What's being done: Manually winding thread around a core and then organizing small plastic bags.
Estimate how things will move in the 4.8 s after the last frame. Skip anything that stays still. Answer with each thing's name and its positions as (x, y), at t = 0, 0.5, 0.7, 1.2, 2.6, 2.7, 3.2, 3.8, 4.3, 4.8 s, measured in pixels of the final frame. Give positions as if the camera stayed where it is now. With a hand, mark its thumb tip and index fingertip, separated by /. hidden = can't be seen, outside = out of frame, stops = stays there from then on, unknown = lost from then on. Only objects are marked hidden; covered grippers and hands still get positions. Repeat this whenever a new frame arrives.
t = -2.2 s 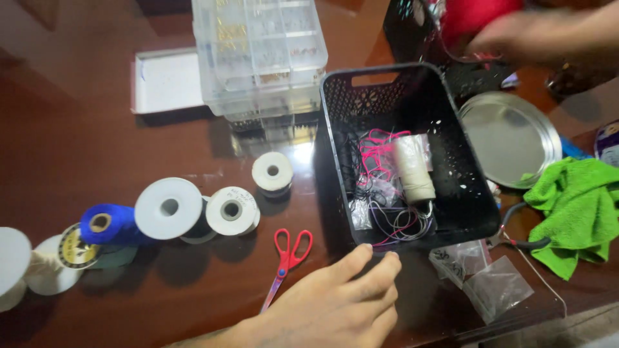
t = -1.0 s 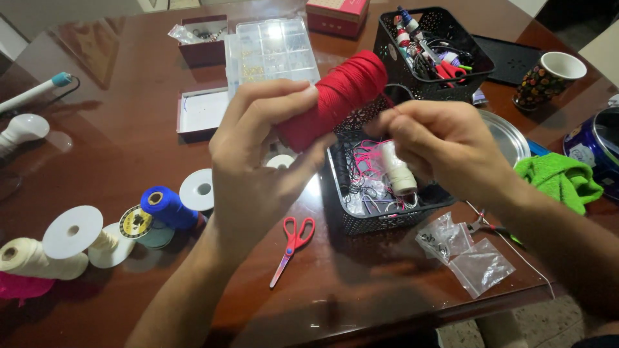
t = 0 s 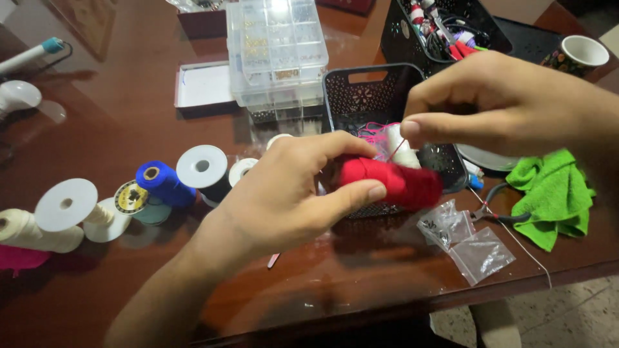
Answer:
red thread spool: (389, 183) (355, 218) (344, 227) (332, 266) (335, 253) (338, 254) (341, 250) (348, 255) (352, 260) (352, 260)
left hand: (378, 198)/(382, 162) (329, 229)/(328, 205) (310, 238)/(322, 221) (327, 286)/(327, 251) (351, 287)/(333, 245) (355, 288)/(338, 248) (357, 288)/(334, 249) (339, 268)/(342, 255) (347, 269)/(344, 260) (347, 271)/(341, 267)
right hand: (418, 140)/(417, 153) (373, 265)/(360, 258) (374, 243)/(374, 248) (373, 239)/(373, 247) (359, 268)/(360, 231) (363, 262)/(365, 223) (369, 261)/(366, 236) (369, 258)/(368, 245) (366, 264)/(364, 249) (365, 267)/(360, 249)

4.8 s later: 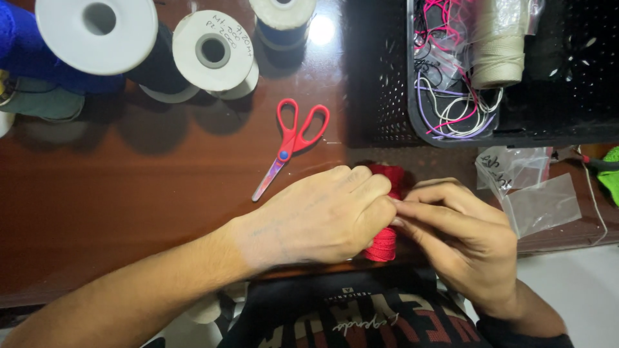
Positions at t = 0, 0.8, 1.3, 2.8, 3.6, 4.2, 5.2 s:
left hand: (374, 228)/(366, 220) (381, 235)/(376, 205) (380, 238)/(378, 220) (388, 228)/(383, 202) (374, 262)/(390, 175) (394, 286)/(393, 186) (383, 239)/(393, 212)
right hand: (398, 222)/(398, 199) (393, 218)/(395, 204) (398, 210)/(396, 204) (389, 217)/(398, 198) (422, 208)/(428, 200) (407, 212)/(415, 199) (411, 213)/(421, 203)

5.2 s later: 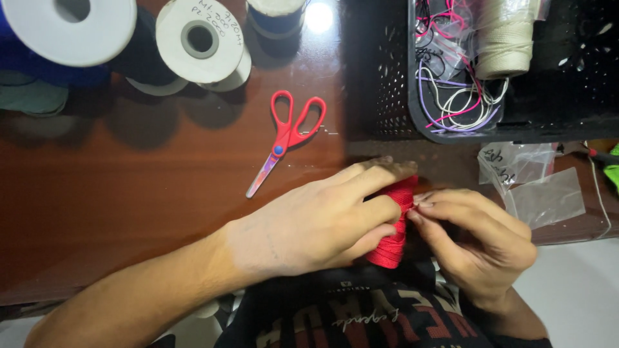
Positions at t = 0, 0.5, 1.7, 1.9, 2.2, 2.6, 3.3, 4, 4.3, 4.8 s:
red thread spool: (395, 218) (390, 220) (391, 223) (391, 226) (393, 227) (396, 225) (392, 224) (373, 219) (370, 217) (373, 200)
left hand: (389, 238)/(400, 210) (381, 233)/(393, 201) (391, 223)/(388, 200) (392, 221)/(388, 201) (390, 228)/(393, 201) (386, 225)/(386, 201) (391, 224)/(388, 197) (392, 222)/(390, 193) (378, 207)/(385, 192) (378, 236)/(380, 221)
right hand: (416, 210)/(427, 200) (412, 217)/(420, 207) (408, 225)/(406, 208) (418, 221)/(413, 208) (420, 211)/(413, 204) (424, 212)/(428, 190) (403, 231)/(407, 214) (395, 214)/(398, 201) (397, 212)/(398, 203) (398, 208)/(395, 202)

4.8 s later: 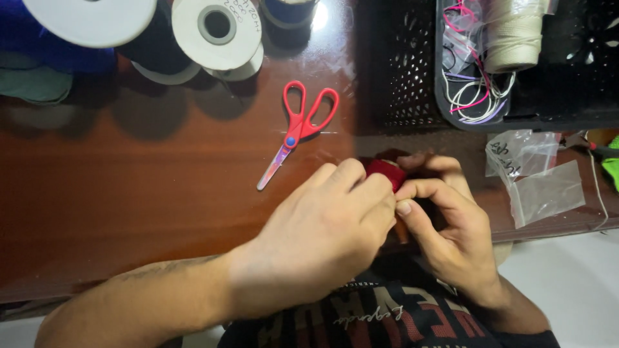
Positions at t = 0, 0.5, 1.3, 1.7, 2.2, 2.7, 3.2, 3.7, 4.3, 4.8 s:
red thread spool: (376, 196) (377, 192) (390, 195) (384, 183) (380, 177) (386, 199) (394, 202) (382, 211) (378, 218) (381, 210)
left hand: (383, 231)/(385, 216) (389, 221)/(380, 209) (370, 212)/(367, 195) (361, 222)/(354, 203) (378, 237)/(374, 219) (370, 226)/(399, 185) (383, 249)/(391, 186) (371, 215)/(379, 198) (371, 220)/(372, 204) (370, 229)/(375, 197)
right hand: (399, 205)/(397, 198) (397, 207)/(396, 195) (385, 219)/(402, 180) (386, 216)/(411, 190) (391, 209)/(399, 181) (403, 204)/(411, 186) (422, 212)/(433, 195) (419, 204)/(425, 194) (406, 205)/(413, 188) (401, 211)/(404, 188)

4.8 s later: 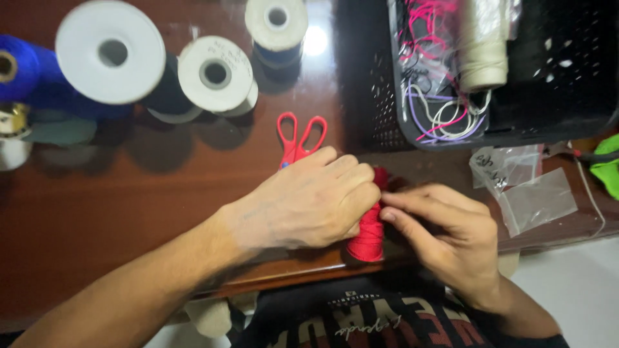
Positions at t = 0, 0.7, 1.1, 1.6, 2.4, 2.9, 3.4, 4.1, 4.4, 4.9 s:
red thread spool: (368, 215) (364, 218) (364, 217) (361, 213) (371, 220) (368, 230) (377, 244) (379, 226) (379, 219) (380, 192)
left hand: (360, 234)/(361, 202) (369, 221)/(367, 197) (352, 207)/(362, 191) (355, 213)/(364, 192) (354, 217)/(376, 194) (358, 223)/(371, 199) (354, 233)/(372, 209) (354, 248)/(355, 218) (350, 219)/(350, 191) (332, 217)/(329, 184)
right hand: (389, 215)/(389, 193) (377, 208)/(380, 199) (380, 196)/(375, 196) (377, 193)/(376, 192) (384, 195)/(376, 188) (378, 197)/(367, 205) (376, 205)/(352, 212) (374, 192)/(370, 210) (377, 207)/(362, 195) (393, 217)/(390, 140)

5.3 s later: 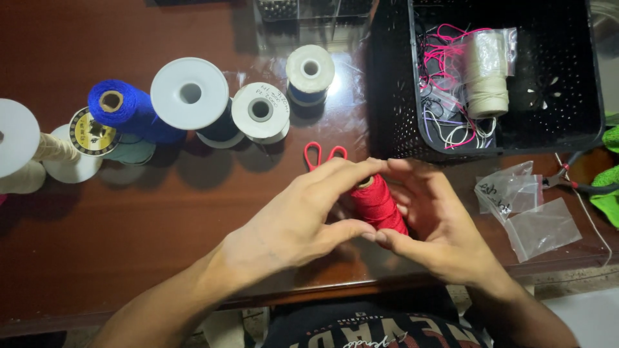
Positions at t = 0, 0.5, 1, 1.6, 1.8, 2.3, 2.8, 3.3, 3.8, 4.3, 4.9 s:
red thread spool: (379, 208) (368, 218) (266, 43) (269, 45) (263, 36) (263, 49) stops
small clear plastic bags: (492, 53) (492, 53) (492, 53) (492, 53) (492, 53) (492, 53) (460, 44) (503, 64) (544, 84) outside (524, 149)
left hand: (371, 236)/(380, 165) (367, 248)/(368, 180) (280, 72)/(257, 3) (267, 78)/(256, 46) (282, 77)/(261, 39) (430, 188)/(461, 129) (428, 177)/(453, 141) (427, 176)/(449, 147) (424, 182)/(452, 151) (423, 182)/(451, 154) (608, 98)/outside
right hand: (381, 238)/(392, 162) (390, 246)/(381, 175) (391, 273)/(372, 229) (398, 272)/(382, 238) (449, 299)/(425, 270) (497, 97)/(476, 58) (490, 88)/(454, 69) (470, 115)/(488, 106) (570, 91)/(551, 56) outside (576, 126)/(595, 154)

